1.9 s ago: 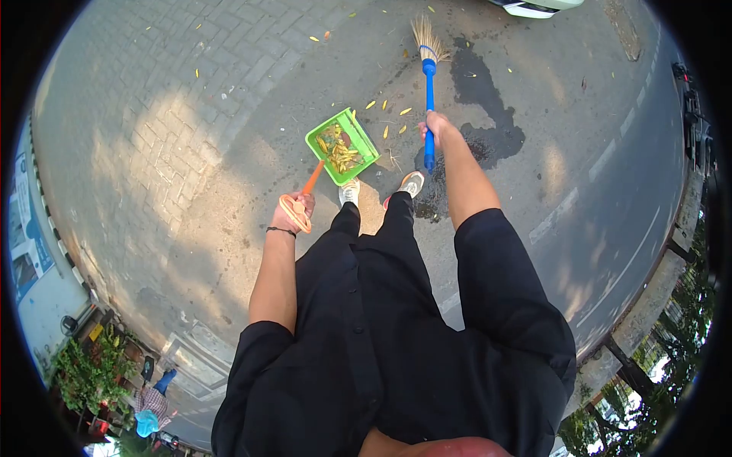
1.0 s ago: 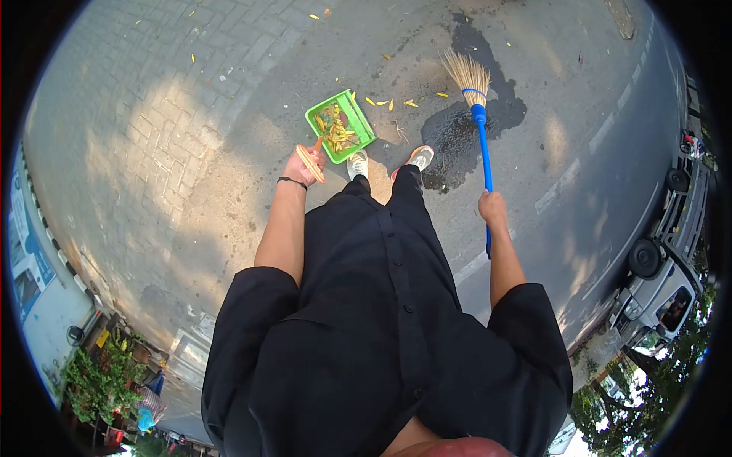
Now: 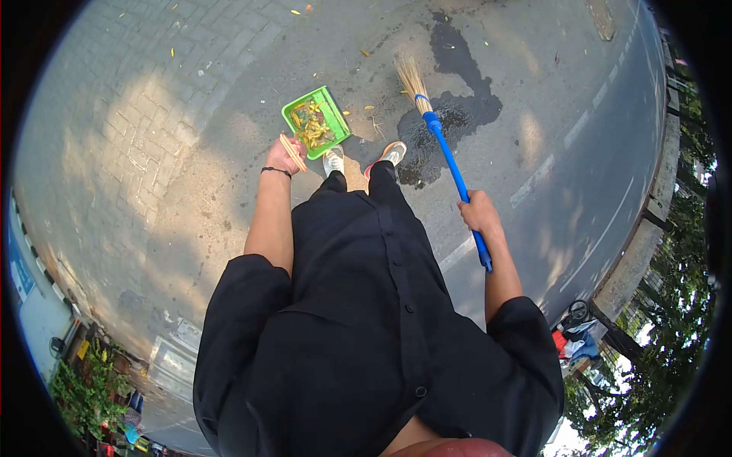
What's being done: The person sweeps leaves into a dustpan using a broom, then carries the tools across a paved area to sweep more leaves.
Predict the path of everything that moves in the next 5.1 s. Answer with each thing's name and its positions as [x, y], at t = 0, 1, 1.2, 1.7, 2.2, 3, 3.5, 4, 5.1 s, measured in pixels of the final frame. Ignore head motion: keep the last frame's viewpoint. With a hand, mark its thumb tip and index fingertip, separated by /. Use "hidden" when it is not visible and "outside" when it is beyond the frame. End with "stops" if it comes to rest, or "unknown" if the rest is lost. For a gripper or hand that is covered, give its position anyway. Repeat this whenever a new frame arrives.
blue-handled straw broom: [433, 125] [399, 125] [403, 129] [352, 149] [398, 173] [405, 163] [341, 166] [349, 179] [319, 202]
green dustpan with orange handle: [315, 123] [294, 140] [290, 142] [288, 145] [298, 154] [286, 160] [272, 156] [269, 160] [268, 169]
left hand: [294, 139]/[298, 136] [269, 146]/[270, 151] [261, 148]/[263, 151] [250, 158]/[252, 162] [255, 163]/[262, 167] [251, 172]/[254, 176] [246, 171]/[249, 172] [241, 175]/[244, 176] [235, 174]/[235, 178]
right hand: [462, 204]/[467, 205] [435, 218]/[441, 214] [425, 210]/[433, 207] [424, 244]/[425, 240] [431, 246]/[436, 248] [417, 242]/[425, 242] [400, 267]/[400, 260] [391, 261]/[399, 259] [385, 290]/[387, 292]

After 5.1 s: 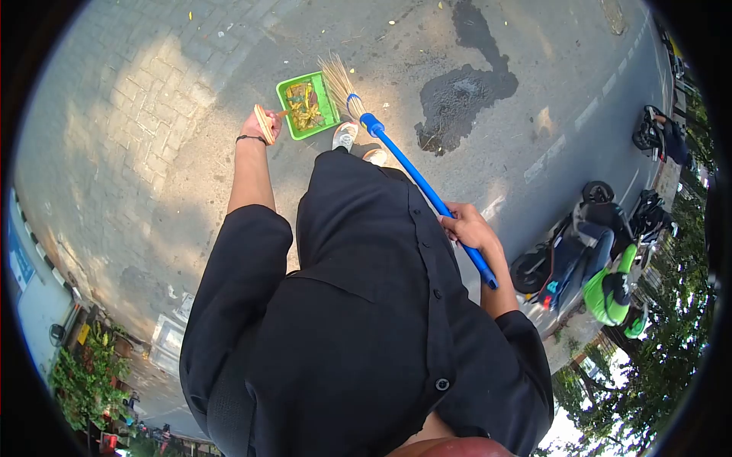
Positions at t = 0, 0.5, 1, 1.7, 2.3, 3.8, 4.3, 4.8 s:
blue-handled straw broom: [374, 127] [463, 111] [529, 54] outside outside outside outside outside
green dustpan with orange handle: [307, 106] [320, 95] [386, 33] outside outside outside stops
left hand: [271, 110]/[270, 114] [287, 108]/[291, 109] [341, 48]/[341, 53] outside [360, 6]/[370, 11] [363, 9]/[373, 10] [369, 9]/[372, 8] outside
right hand: [443, 220]/[443, 223] [487, 199]/[488, 206] [545, 111]/[545, 117] [527, 22]/[529, 26] [558, 25]/[559, 28] [537, 25]/[537, 29] [497, 33]/[498, 32] [525, 71]/[526, 69]

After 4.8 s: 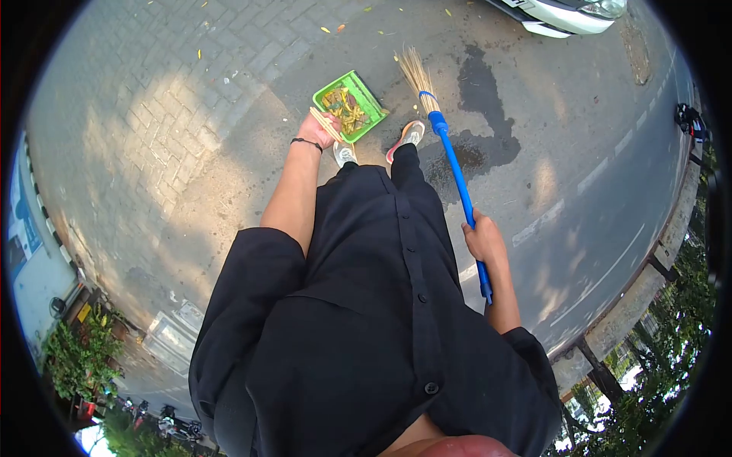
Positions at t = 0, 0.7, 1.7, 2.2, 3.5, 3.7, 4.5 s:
blue-handled straw broom: [439, 125] [388, 157] [351, 100] [358, 87] [515, 14] outside outside
green dustpan with orange handle: [348, 109] [355, 105] [311, 104] [309, 101] [347, 30] [357, 8] [332, 16]
left hand: [328, 111]/[328, 114] [332, 104]/[340, 108] [285, 118]/[289, 118] [294, 114]/[306, 112] [306, 66]/[310, 69] [309, 50]/[317, 51] [295, 48]/[297, 50]
right hand: [468, 226]/[475, 217] [438, 263]/[441, 253] [435, 190]/[442, 188] [425, 161]/[427, 165] [516, 37]/[517, 42] [499, 18]/[498, 21] [489, 31]/[494, 39]

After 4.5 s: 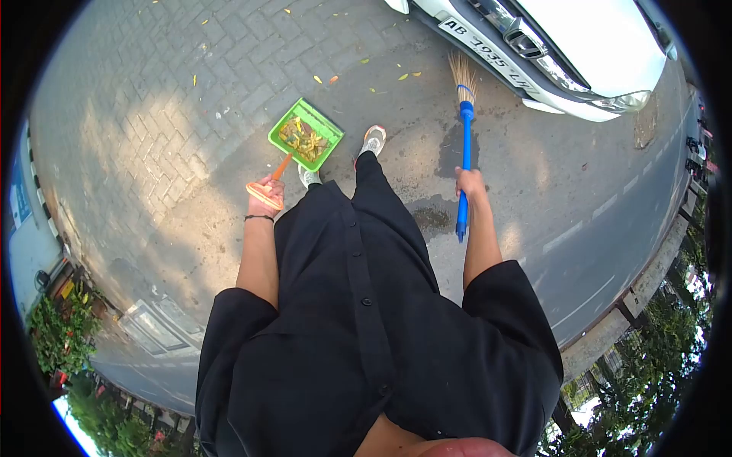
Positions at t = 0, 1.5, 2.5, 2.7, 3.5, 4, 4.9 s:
blue-handled straw broom: [467, 113] [269, 169] [298, 155] [309, 137] [272, 167] [276, 196] [329, 227]
green dustpan with orange handle: [305, 136] [242, 174] [247, 169] [245, 169] [238, 181] [238, 187] [269, 202]
left hand: [269, 175]/[271, 179] [226, 190]/[229, 192] [223, 187]/[224, 190] [225, 190]/[227, 193] [224, 192]/[227, 193] [226, 196]/[227, 199] [254, 204]/[256, 207]
right hand: [458, 168]/[459, 180] [333, 256]/[340, 256] [353, 242]/[361, 243] [333, 216]/[339, 215] [312, 241]/[321, 239] [337, 277]/[348, 279] [369, 288]/[376, 290]

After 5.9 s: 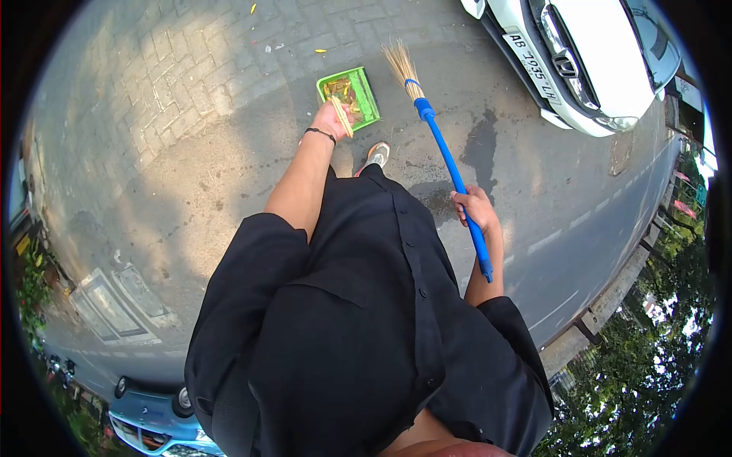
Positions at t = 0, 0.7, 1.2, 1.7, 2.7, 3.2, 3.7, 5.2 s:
blue-handled straw broom: [426, 111] [332, 41] [324, 19] outside outside [189, 13] outside outside
green dustpan with orange handle: [348, 99] [282, 76] [280, 74] [240, 52] [177, 53] [182, 56] [187, 9] outside
left hand: [344, 103]/[344, 105] [262, 99]/[265, 103] [251, 116]/[254, 120] [217, 97]/[222, 98] [167, 80]/[170, 77] [172, 82]/[174, 82] [192, 18]/[192, 20] outside
right hand: [453, 194]/[460, 201] [382, 80]/[392, 89] [411, 54]/[413, 60] outside outside outside outside outside

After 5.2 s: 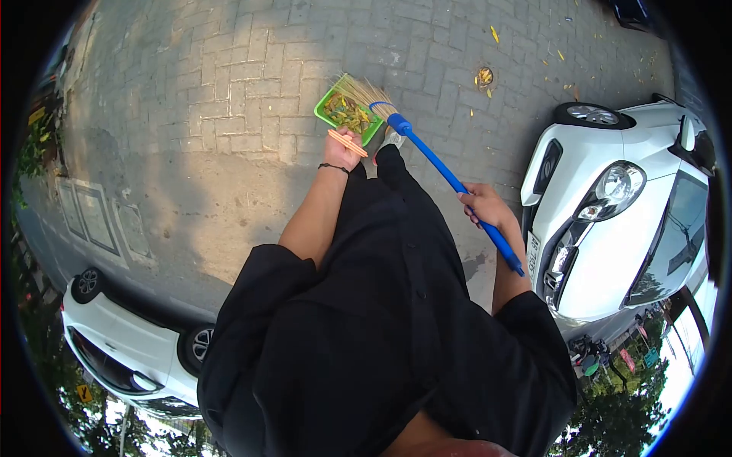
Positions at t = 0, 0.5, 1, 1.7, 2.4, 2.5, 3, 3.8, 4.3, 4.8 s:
blue-handled straw broom: [401, 126] [411, 108] [413, 131] [528, 185] [567, 117] [562, 130] [550, 30] [550, 26] [556, 57] [557, 56]
green dustpan with orange handle: [348, 112] [339, 119] [356, 126] [461, 54] [511, 19] [521, 17] outside stops
left hand: [345, 128]/[343, 129] [334, 130]/[337, 132] [342, 144]/[337, 142] [415, 37]/[412, 40] outside outside outside outside stops
right hand: [460, 197]/[461, 201] [430, 183]/[434, 185] [412, 188]/[420, 183] [502, 218]/[501, 224] [552, 145]/[547, 154] [546, 149]/[539, 155] [535, 24]/[528, 27] [533, 13]/[528, 16] [538, 39]/[535, 46] [540, 40]/[537, 48]

